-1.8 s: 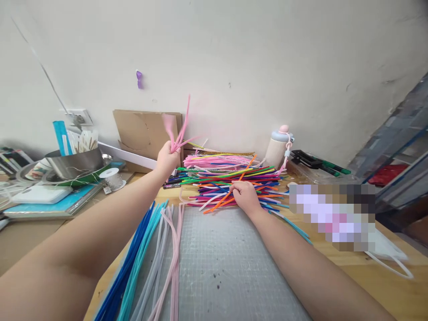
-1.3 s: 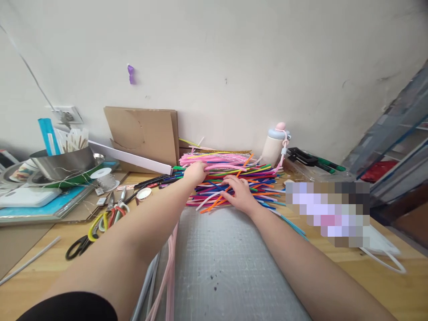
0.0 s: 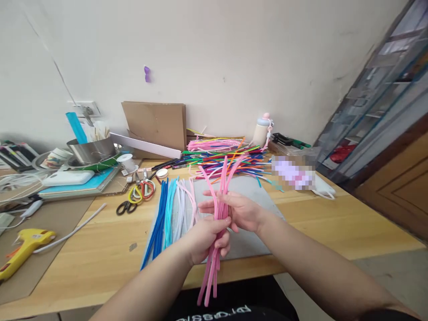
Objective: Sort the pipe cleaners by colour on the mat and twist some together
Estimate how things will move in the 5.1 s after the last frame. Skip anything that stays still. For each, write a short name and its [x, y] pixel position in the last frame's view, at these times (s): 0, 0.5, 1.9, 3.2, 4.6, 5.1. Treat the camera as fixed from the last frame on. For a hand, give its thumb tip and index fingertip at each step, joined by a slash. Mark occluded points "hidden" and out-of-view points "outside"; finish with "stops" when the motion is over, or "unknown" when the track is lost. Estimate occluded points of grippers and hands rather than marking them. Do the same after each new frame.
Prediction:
bunch of pink pipe cleaners: [217, 227] [223, 224] [246, 191] [244, 199] [236, 201] [245, 191]
left hand: [232, 217]/[235, 232] [221, 219]/[224, 231] [194, 208]/[212, 205] [222, 235]/[221, 247] [227, 236]/[226, 245] [218, 229]/[220, 241]
right hand: [216, 197]/[205, 200] [215, 201]/[209, 201] [238, 183]/[236, 180] [254, 178]/[243, 173] [254, 173]/[244, 166] [258, 170]/[248, 164]

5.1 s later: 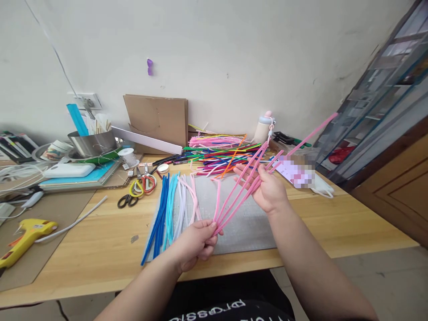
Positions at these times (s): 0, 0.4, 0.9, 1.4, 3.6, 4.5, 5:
bunch of pink pipe cleaners: [246, 185] [246, 184] [234, 190] [231, 188] [241, 173] [246, 173] [248, 172]
left hand: [219, 221]/[221, 233] [223, 220]/[224, 232] [228, 216]/[228, 227] [231, 230]/[232, 238] [214, 146]/[212, 144] [223, 132]/[220, 136] [222, 135]/[222, 136]
right hand: [260, 165]/[250, 159] [279, 175]/[265, 165] [234, 192]/[216, 192] [222, 196]/[218, 188] [233, 173]/[232, 177] [240, 169]/[238, 173] [241, 169]/[240, 172]

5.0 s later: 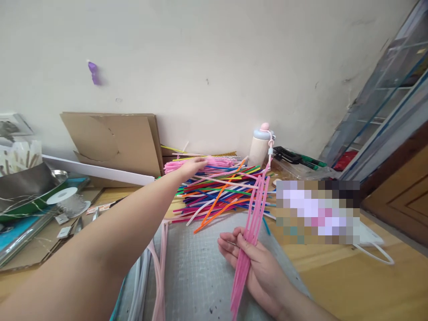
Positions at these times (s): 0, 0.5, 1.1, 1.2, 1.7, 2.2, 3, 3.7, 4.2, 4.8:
bunch of pink pipe cleaners: [251, 239] [254, 239] [253, 239] [253, 239] [251, 239] [251, 244] [238, 269] outside outside outside
pale pink pipe cleaner: [217, 161] [220, 184] [226, 188] [226, 188] [226, 188] [226, 188] hidden hidden hidden hidden
single pink pipe cleaner: hidden hidden hidden hidden [202, 165] [209, 174] hidden hidden hidden hidden
left hand: [207, 163]/[208, 163] [183, 175]/[192, 169] [207, 170]/[205, 167] [207, 170]/[206, 167] [200, 167]/[199, 165] [204, 181]/[199, 188] outside/[209, 314] outside outside/[201, 320] outside
right hand: [238, 233]/[237, 234] [242, 229]/[239, 228] [239, 231]/[235, 230] [239, 230]/[235, 230] [239, 230]/[235, 231] [238, 234]/[230, 232] [228, 292]/[222, 292] outside outside outside

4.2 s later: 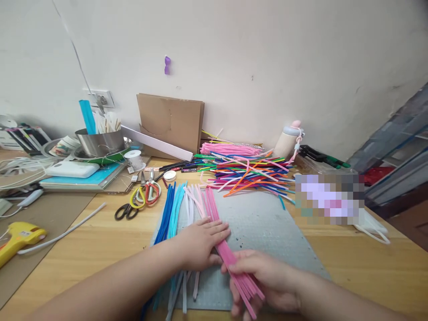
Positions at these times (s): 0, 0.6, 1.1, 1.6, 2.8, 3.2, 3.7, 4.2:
bunch of pink pipe cleaners: [225, 248] [231, 251] [215, 257] [214, 240] stops
bunch of magenta pipe cleaners: hidden hidden hidden [218, 183] [218, 183] [227, 173] [220, 185] [232, 175]
left hand: [225, 264]/[234, 233] [212, 268]/[213, 238] [220, 274]/[226, 244] [220, 271]/[227, 240] unknown
right hand: [229, 266]/[222, 269] [234, 274]/[230, 275] [234, 296]/[239, 316] [225, 182]/[223, 182] [224, 183]/[224, 184] [228, 176]/[226, 176] [223, 190]/[225, 187] [231, 175]/[228, 177]

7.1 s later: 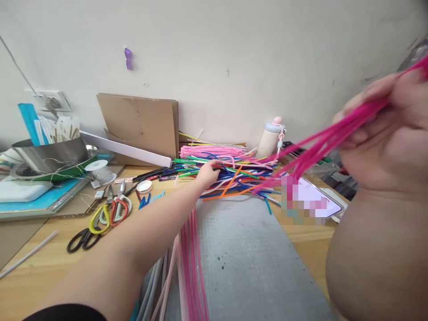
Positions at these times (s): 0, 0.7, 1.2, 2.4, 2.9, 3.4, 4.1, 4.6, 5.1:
bunch of magenta pipe cleaners: [348, 125] [241, 308] [231, 268] [207, 238] stops
bundle of mixed-colour pipe cleaners: [237, 178] [237, 178] [237, 178] [237, 178] [232, 183] [230, 160] [217, 145] [219, 143] [214, 149]
left hand: [222, 167]/[222, 163] [251, 308]/outside outside [220, 314]/[224, 277] [224, 312]/[221, 259] [225, 314]/[226, 267] [214, 287]/[223, 268] [215, 281]/[222, 266] [214, 283]/[222, 266]
right hand: [381, 78]/[333, 116] [227, 210]/[229, 217] [198, 213]/[201, 212] [234, 288]/[217, 271] [228, 197]/[216, 181] [221, 159]/[218, 146] [212, 141]/[209, 141] [216, 144]/[214, 145] [214, 152]/[207, 143]

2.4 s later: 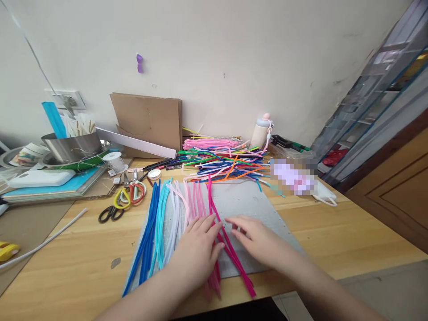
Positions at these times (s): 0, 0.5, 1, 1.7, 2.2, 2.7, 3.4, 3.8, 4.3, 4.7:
bundle of mixed-colour pipe cleaners: [231, 168] [229, 168] [226, 151] [215, 138] [217, 136] [213, 141] [219, 141] stops
left hand: [223, 244]/[225, 225] [226, 245]/[222, 217] [226, 249]/[226, 225] [217, 240]/[224, 227] [218, 235]/[223, 225] stops
right hand: [232, 230]/[220, 222] [226, 179]/[216, 166] [219, 150]/[216, 138] [211, 135]/[208, 134] [215, 137]/[213, 138] [212, 144]/[207, 136] [220, 154]/[217, 150] [220, 155]/[219, 151] [220, 154]/[218, 152] [222, 149]/[218, 148]

